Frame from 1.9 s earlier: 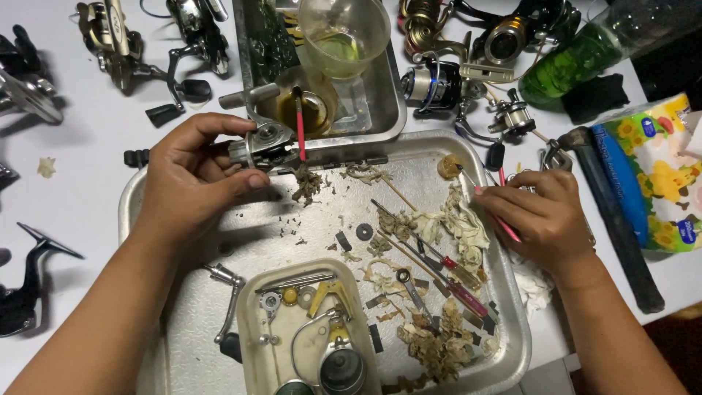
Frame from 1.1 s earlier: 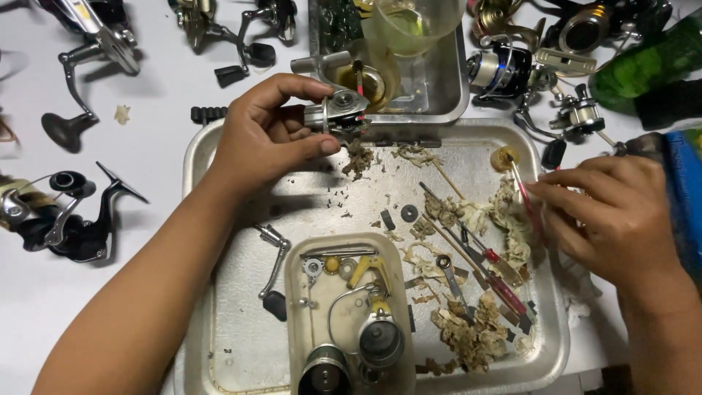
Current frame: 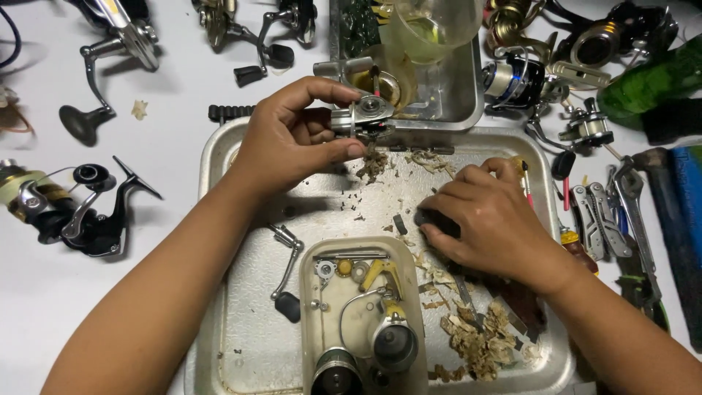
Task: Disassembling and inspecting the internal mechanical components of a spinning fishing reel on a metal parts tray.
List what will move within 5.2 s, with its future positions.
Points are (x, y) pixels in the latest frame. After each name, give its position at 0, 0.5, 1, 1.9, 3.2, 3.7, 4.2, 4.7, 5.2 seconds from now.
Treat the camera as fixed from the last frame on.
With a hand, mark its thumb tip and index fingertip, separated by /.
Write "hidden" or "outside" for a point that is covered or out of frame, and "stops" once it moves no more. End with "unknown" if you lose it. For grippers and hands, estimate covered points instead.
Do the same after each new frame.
silver spinning reel body: (366, 115) (366, 119) (376, 141) (387, 244) (464, 260) (456, 260) stops
small black round gear: (422, 218) (436, 201) (450, 203) (502, 170) (532, 188) (494, 188) (454, 176) (439, 183) (412, 171)
left hand: (362, 150)/(353, 103) (364, 151)/(356, 107) (375, 168)/(371, 120) (380, 302)/(386, 253) (444, 291)/(465, 265) (477, 184)/(482, 152) (450, 186)/(459, 161) (435, 196)/(446, 169) (408, 191)/(414, 153)
right hand: (420, 231)/(422, 206) (435, 216)/(430, 193) (452, 213)/(448, 190) (493, 182)/(503, 155) (523, 205)/(534, 177) (485, 206)/(495, 172) (456, 196)/(470, 177) (444, 190)/(450, 180) (469, 189)/(459, 167)

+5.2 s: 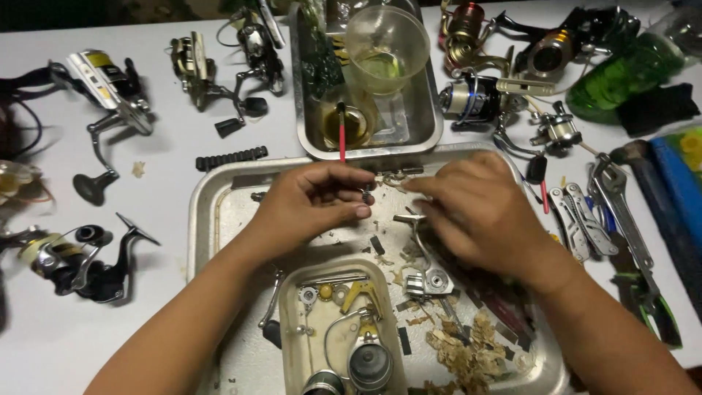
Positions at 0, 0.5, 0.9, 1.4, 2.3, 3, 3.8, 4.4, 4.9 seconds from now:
pink-handled paintbrush: (506, 213) (506, 213) (506, 213) (502, 203) (566, 171) (573, 166) (549, 170) (546, 172) (537, 173)
small black round gear: (367, 196) (367, 200) (362, 194) (357, 184) (353, 186) (353, 177) (366, 183) hidden hidden
left hand: (365, 216)/(370, 180) (369, 218)/(373, 189) (360, 208)/(368, 178) (357, 202)/(359, 177) (358, 202)/(362, 174) (348, 194)/(357, 161) (356, 199)/(363, 180) (392, 207)/(387, 213) (367, 220)/(379, 213)
right hand: (423, 207)/(408, 189) (492, 260)/(484, 239) (522, 200)/(519, 192) (501, 211)/(505, 215) (564, 195)/(551, 153) (560, 166)/(561, 159) (530, 172)/(527, 166) (529, 172)/(525, 170) (520, 174)/(516, 170)

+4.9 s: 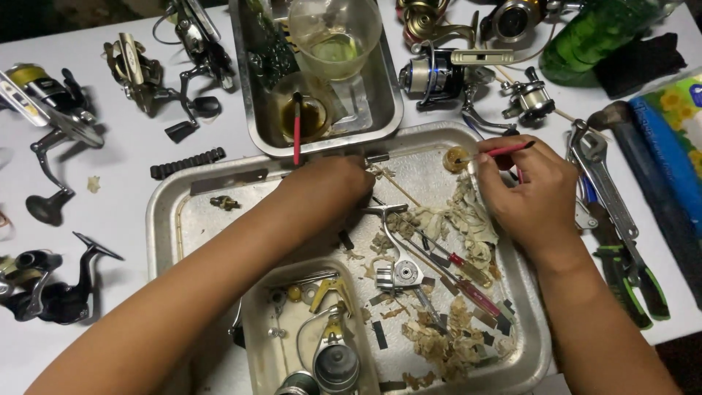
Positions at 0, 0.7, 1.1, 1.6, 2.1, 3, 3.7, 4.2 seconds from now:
pink-handled paintbrush: (501, 151) (502, 143) (535, 133) (482, 183) (479, 189) (461, 187) (456, 197) (436, 211)
small black round gear: hidden (340, 155) (326, 158) (335, 176) (332, 180) (337, 170) (336, 177) (350, 193)
left hand: (335, 215)/(347, 207) (331, 170)/(339, 142) (321, 174)/(326, 145) (325, 195)/(337, 161) (337, 200)/(339, 172) (329, 187)/(336, 157) (340, 194)/(344, 172) (351, 214)/(352, 183)
right hand: (485, 154)/(481, 150) (486, 149)/(487, 145) (525, 133)/(525, 130) (452, 191)/(457, 176) (456, 192)/(457, 183) (445, 190)/(444, 179) (436, 196)/(435, 188) (413, 209)/(411, 202)

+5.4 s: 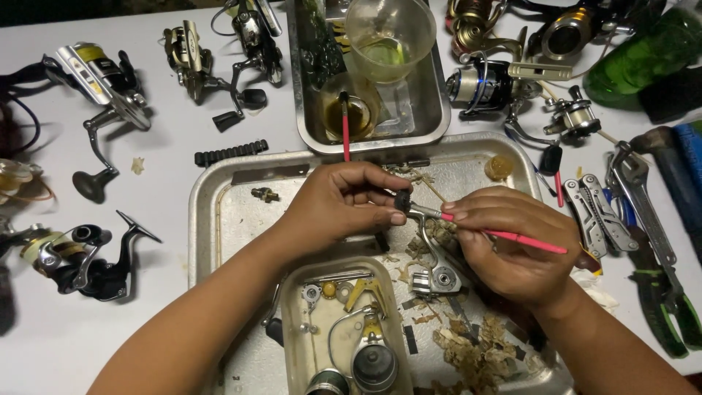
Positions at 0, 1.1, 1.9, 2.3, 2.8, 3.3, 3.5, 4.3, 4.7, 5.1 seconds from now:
pink-handled paintbrush: (486, 229) (484, 227) (498, 218) (495, 216) (495, 225) (588, 156) (553, 159) (555, 149) (620, 158) (508, 212)
small black round gear: (403, 201) (403, 202) (404, 200) (408, 202) (405, 199) (399, 188) (397, 189) (396, 186) (399, 185) (404, 190)
left hand: (402, 222)/(406, 188) (401, 223)/(407, 190) (401, 220)/(407, 186) (404, 222)/(410, 190) (401, 220)/(408, 186) (395, 209)/(402, 182) (393, 210)/(399, 180) (393, 205)/(396, 177) (395, 203)/(401, 177) (396, 210)/(403, 181)
right hand: (458, 225)/(458, 223) (458, 225)/(459, 218) (475, 218)/(474, 209) (472, 213)/(469, 208) (470, 221)/(468, 216) (573, 159)/(564, 151) (542, 163)/(532, 154) (542, 152)/(539, 142) (598, 156)/(598, 157) (480, 214)/(480, 206)

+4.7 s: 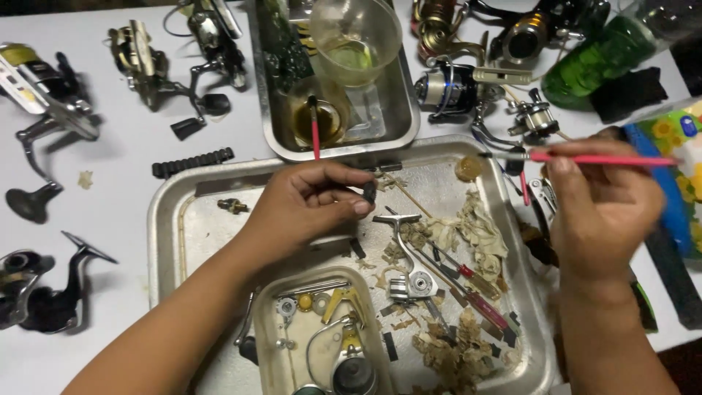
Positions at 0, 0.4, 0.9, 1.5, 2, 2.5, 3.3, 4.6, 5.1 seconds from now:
pink-handled paintbrush: (579, 159) (475, 244) (478, 234) (488, 250) (503, 259) (500, 279) (493, 275) (492, 284) (535, 279)
small black round gear: (370, 192) (375, 198) (379, 204) (377, 201) (377, 204) stops
left hand: (367, 211)/(372, 183) (368, 218)/(374, 188) (371, 222)/(379, 191) (370, 218)/(377, 189) (372, 222)/(376, 191) (371, 219)/(372, 192) (380, 222)/(383, 193) (373, 216)/(381, 191) (370, 216)/(384, 194)
right hand: (558, 157)/(559, 159) (451, 219)/(451, 212) (451, 213)/(450, 203) (442, 221)/(441, 214) (441, 224)/(442, 216) (440, 234)/(442, 229) (434, 236)/(439, 227) (429, 248)/(430, 240) (449, 240)/(447, 235)

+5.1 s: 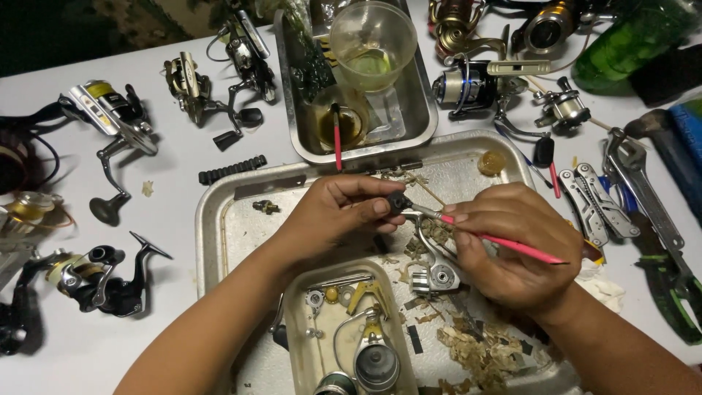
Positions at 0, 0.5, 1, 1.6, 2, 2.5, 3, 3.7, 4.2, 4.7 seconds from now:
pink-handled paintbrush: (483, 235) (498, 225) (488, 241) (496, 247) (653, 176) (522, 205) (514, 210) stops
small black round gear: (396, 202) (399, 207) (396, 207) (399, 208) (393, 208) (385, 201) (390, 203) (438, 244) (459, 263) (538, 246)
left hand: (387, 211)/(401, 190) (385, 212)/(404, 194) (386, 212)/(403, 194) (387, 214)/(403, 197) (383, 215)/(399, 199) (374, 209)/(389, 191) (381, 215)/(394, 193) (430, 267)/(452, 176) (454, 284)/(482, 158) (430, 312)/(448, 248)
right hand: (459, 229)/(458, 225) (468, 216)/(466, 214) (454, 235)/(452, 233) (451, 241)/(450, 236) (589, 165)/(590, 167) (520, 214)/(510, 198) (521, 216)/(524, 192) (456, 260)/(455, 235) (463, 268)/(470, 267) (547, 257)/(552, 253)

